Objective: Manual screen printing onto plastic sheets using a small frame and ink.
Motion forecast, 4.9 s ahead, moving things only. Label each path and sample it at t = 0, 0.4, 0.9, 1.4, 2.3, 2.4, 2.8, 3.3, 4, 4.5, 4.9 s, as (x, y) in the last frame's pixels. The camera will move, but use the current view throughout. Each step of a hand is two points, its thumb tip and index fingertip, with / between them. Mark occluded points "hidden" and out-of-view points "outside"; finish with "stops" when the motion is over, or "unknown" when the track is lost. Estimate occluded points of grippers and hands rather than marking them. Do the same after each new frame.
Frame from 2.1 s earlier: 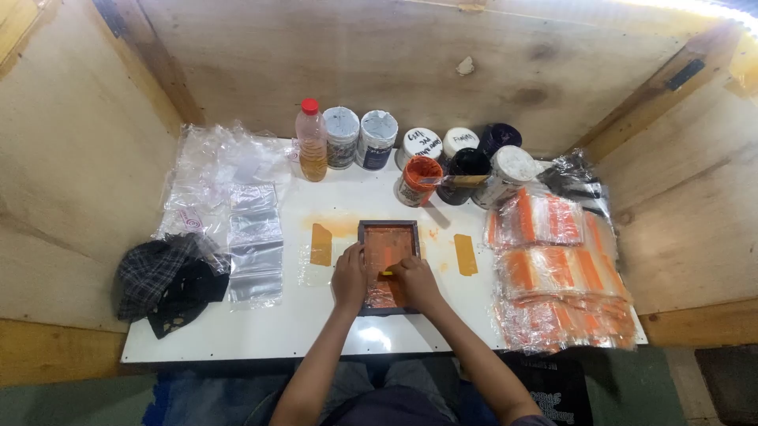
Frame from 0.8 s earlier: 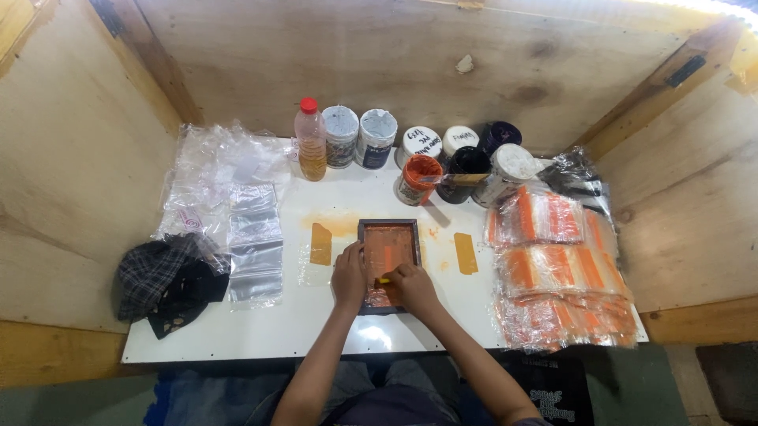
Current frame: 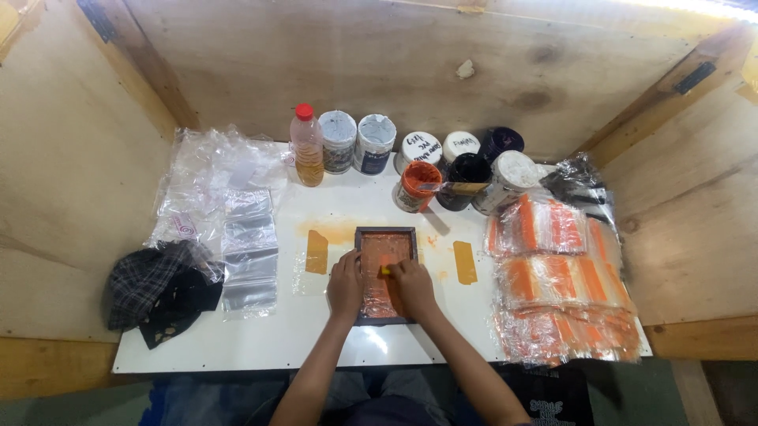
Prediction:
small dark screen printing frame with orange mesh: (386, 275) (387, 274) (386, 276) (387, 277) (388, 276) (389, 276) (389, 274) (342, 265) (318, 264) (339, 269) (367, 268)
small yellow squeegee: (386, 271) (388, 287) (379, 235) (380, 235) (386, 234) (386, 234) (386, 234) (334, 223) (308, 222) (331, 226) (361, 230)
clear plastic sheet with orange stripes: hidden hidden hidden hidden hidden hidden hidden (404, 272) (407, 270) (414, 270) (421, 268)
left hand: (357, 264)/(361, 257) (357, 264)/(361, 257) (356, 265)/(360, 257) (356, 266)/(360, 257) (363, 268)/(359, 257) (367, 277)/(357, 258) (361, 275)/(354, 259) (314, 273)/(304, 257) (292, 276)/(279, 259) (310, 275)/(300, 259) (341, 272)/(333, 254)
right hand: (390, 278)/(387, 271) (388, 294)/(386, 285) (386, 243)/(382, 227) (388, 229)/(383, 221) (440, 277)/(430, 266) (440, 280)/(427, 273) (438, 283)/(427, 278) (440, 281)/(429, 278) (441, 282)/(430, 275) (445, 285)/(435, 274) (445, 284)/(437, 274)

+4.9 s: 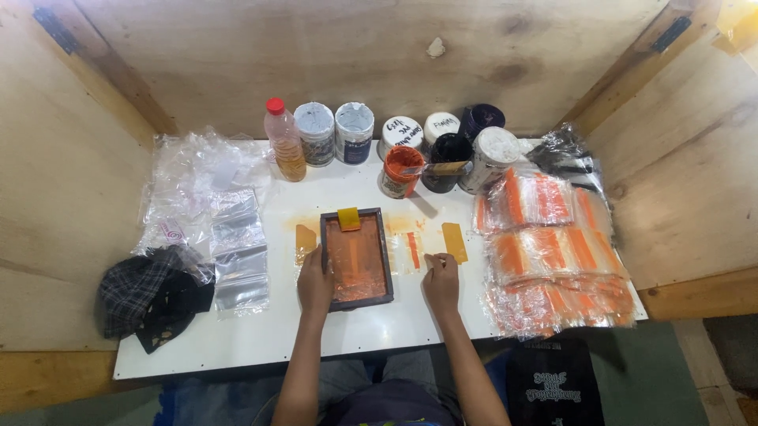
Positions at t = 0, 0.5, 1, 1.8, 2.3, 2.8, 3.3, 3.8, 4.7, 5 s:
small yellow squeegee: (348, 219) (348, 219) (348, 219) (346, 249) (353, 285) (351, 233) (357, 283) (348, 225) (353, 275) (350, 288)
right hand: (436, 267)/(427, 257) (437, 267)/(427, 257) (412, 253)/(404, 240) (351, 255)/(348, 248) (361, 291)/(355, 285) (351, 239)/(353, 233) (363, 289)/(360, 282) (348, 229)/(350, 225) (357, 281)/(354, 277) (358, 290)/(354, 283)

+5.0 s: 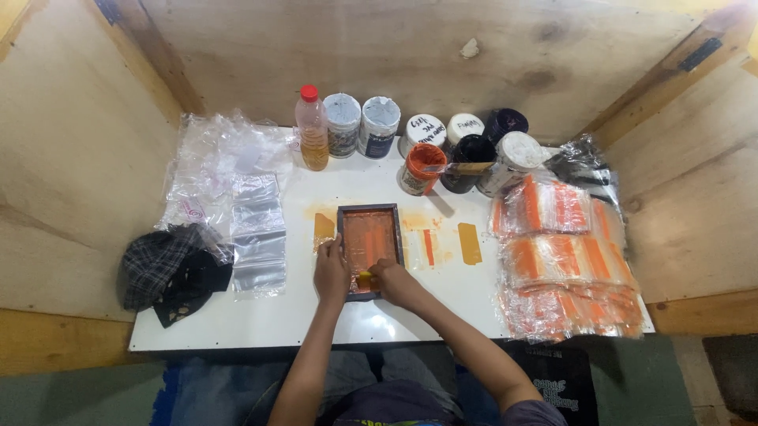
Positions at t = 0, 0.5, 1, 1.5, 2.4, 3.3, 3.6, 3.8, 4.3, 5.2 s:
small yellow squeegee: (365, 279) (365, 231) (366, 218) (368, 249) (367, 247) (368, 233) (369, 258) (370, 275) (368, 253) (363, 238)
right hand: (372, 281)/(368, 275) (375, 236)/(368, 228) (369, 222)/(369, 218) (372, 258)/(370, 252) (372, 251)/(371, 244) (369, 240)/(371, 234) (378, 263)/(372, 257) (377, 280)/(373, 274) (370, 259)/(370, 252) (365, 246)/(367, 238)

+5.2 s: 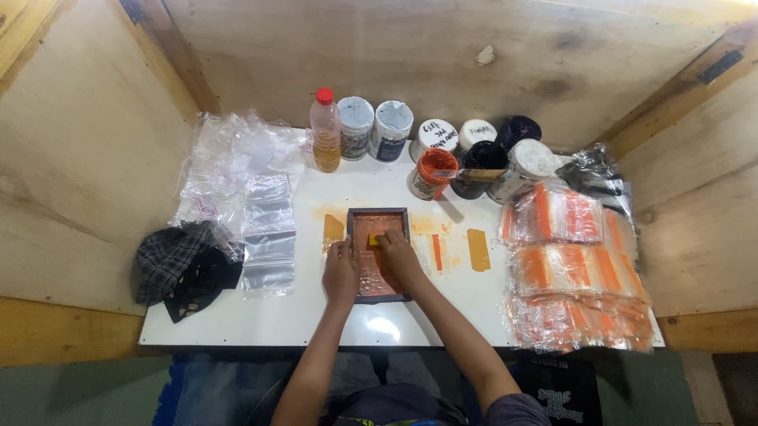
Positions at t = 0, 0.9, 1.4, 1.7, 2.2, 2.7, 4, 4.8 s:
small yellow squeegee: (373, 240) (372, 263) (367, 229) (366, 256) (377, 269) (375, 239) (381, 240) (375, 271)
right hand: (375, 248)/(376, 240) (375, 271)/(376, 264) (374, 232)/(369, 229) (375, 265)/(369, 257) (376, 276)/(378, 269) (379, 245)/(378, 238) (384, 247)/(385, 241) (374, 276)/(377, 270)

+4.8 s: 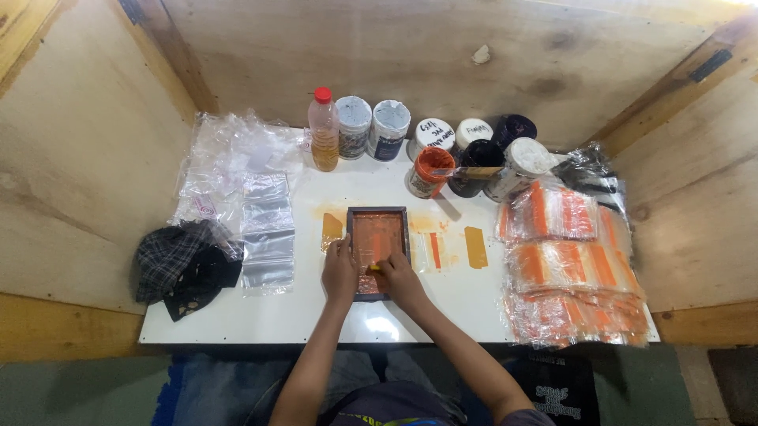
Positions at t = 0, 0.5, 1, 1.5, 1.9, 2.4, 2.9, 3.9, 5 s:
small yellow squeegee: (374, 269) (370, 242) (373, 275) (372, 240) (375, 219) (374, 256) (368, 258) (368, 244) (381, 230)
right hand: (373, 274)/(376, 268) (372, 247)/(374, 243) (377, 279)/(377, 274) (373, 246)/(373, 241) (371, 222)/(378, 220) (377, 261)/(379, 255) (371, 264)/(370, 257) (376, 253)/(369, 244) (384, 238)/(386, 229)

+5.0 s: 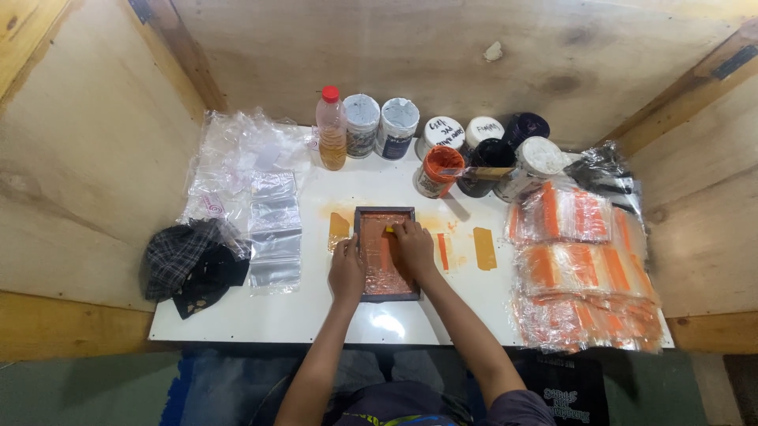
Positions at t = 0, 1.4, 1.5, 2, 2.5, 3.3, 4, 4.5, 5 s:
small yellow squeegee: (388, 230) (379, 225) (380, 228) (381, 275) (374, 246) (374, 255) (377, 243) (379, 247) (382, 272)
right hand: (392, 237)/(394, 229) (380, 228)/(383, 224) (381, 232)/(382, 227) (391, 281)/(384, 273) (382, 253)/(377, 248) (384, 260)/(378, 255) (379, 248)/(380, 242) (389, 252)/(382, 247) (388, 285)/(387, 271)

